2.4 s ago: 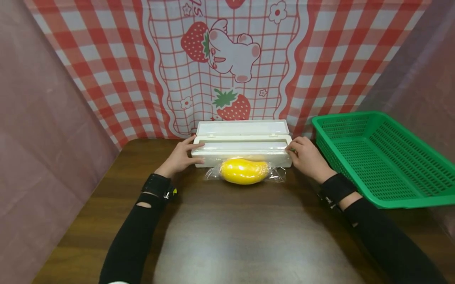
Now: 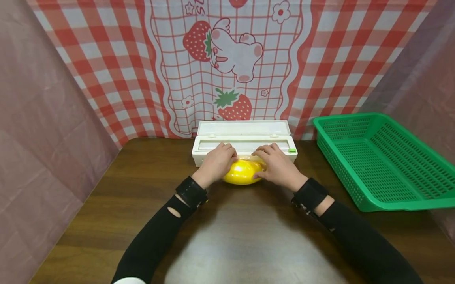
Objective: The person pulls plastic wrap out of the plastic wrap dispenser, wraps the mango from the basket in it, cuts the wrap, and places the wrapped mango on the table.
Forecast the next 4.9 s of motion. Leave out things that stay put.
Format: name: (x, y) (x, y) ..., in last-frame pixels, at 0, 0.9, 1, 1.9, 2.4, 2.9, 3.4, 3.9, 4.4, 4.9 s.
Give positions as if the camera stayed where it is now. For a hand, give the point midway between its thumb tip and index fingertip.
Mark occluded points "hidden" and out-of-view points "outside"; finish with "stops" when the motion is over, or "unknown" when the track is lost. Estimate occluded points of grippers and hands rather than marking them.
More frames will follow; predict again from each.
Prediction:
left hand: (240, 159) (249, 169) (249, 170) (246, 174) (250, 173) (251, 173) (248, 174) (234, 170) (245, 170) (245, 169)
right hand: (257, 166) (256, 172) (256, 172) (255, 172) (249, 174) (251, 174) (254, 174) (257, 175) stops

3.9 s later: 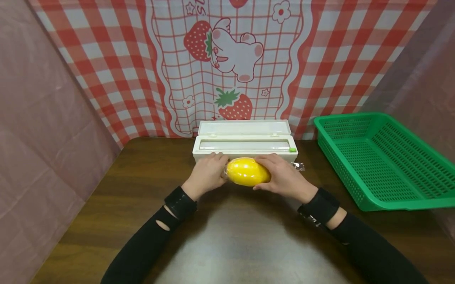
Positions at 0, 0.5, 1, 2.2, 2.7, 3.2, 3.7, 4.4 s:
yellow mango in clear plastic wrap: (248, 171) (249, 171) (251, 170) (251, 161) (244, 163) (242, 165) stops
left hand: (235, 169) (246, 170) (246, 168) (236, 140) (228, 138) (230, 146) (234, 143) (236, 141)
right hand: (258, 174) (257, 173) (259, 173) (260, 164) (254, 166) (250, 168) stops

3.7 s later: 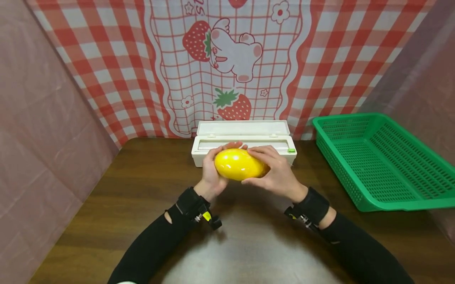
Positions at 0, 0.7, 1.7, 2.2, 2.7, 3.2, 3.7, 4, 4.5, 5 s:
yellow mango in clear plastic wrap: (240, 164) (240, 165) (242, 167) (243, 167) (242, 167) (242, 166) (243, 166) (245, 164) (248, 165) (253, 168)
left hand: (233, 144) (235, 141) (246, 168) (247, 168) (242, 167) (243, 166) (244, 167) (247, 165) (250, 166) (252, 168)
right hand: (250, 167) (249, 168) (247, 169) (244, 168) (251, 165) (249, 166) (249, 168) (254, 151) (265, 144) (275, 148)

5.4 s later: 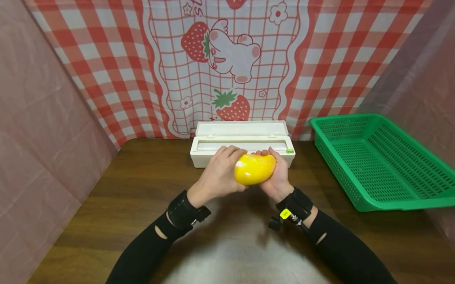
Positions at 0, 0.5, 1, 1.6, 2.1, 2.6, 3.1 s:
yellow mango in clear plastic wrap: (253, 169) (254, 169) (255, 171) (255, 179) (252, 192) (251, 204) (251, 210)
left hand: (251, 169) (254, 170) (253, 174) (255, 181) (251, 192) (250, 206) (251, 212)
right hand: (271, 150) (268, 150) (265, 152) (260, 180) (260, 193) (259, 205) (260, 213)

